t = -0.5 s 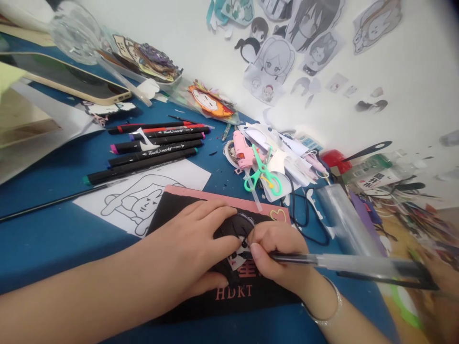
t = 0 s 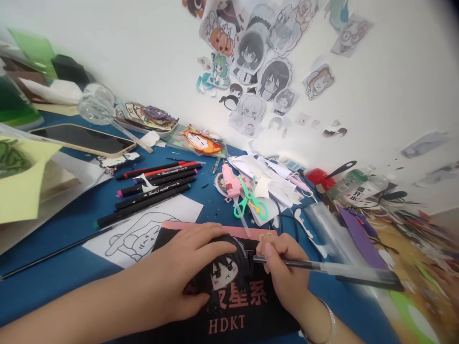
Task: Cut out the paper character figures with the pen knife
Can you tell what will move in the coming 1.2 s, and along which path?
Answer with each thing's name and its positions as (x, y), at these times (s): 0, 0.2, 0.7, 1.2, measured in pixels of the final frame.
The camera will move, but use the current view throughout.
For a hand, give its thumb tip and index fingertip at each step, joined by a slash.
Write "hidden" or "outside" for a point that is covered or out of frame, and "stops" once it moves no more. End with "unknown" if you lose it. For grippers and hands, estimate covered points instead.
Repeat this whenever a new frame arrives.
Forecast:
pen knife with clear and black barrel: (326, 269) (321, 268) (272, 272) (267, 266)
black-haired paper character cutout: (226, 268) (224, 257) (218, 232) (222, 224)
left hand: (190, 287)/(234, 257) (181, 278)/(232, 248) (190, 246)/(218, 214) unknown
right hand: (265, 240)/(273, 267) (271, 227)/(265, 237) (243, 231)/(236, 228) (246, 224)/(239, 218)

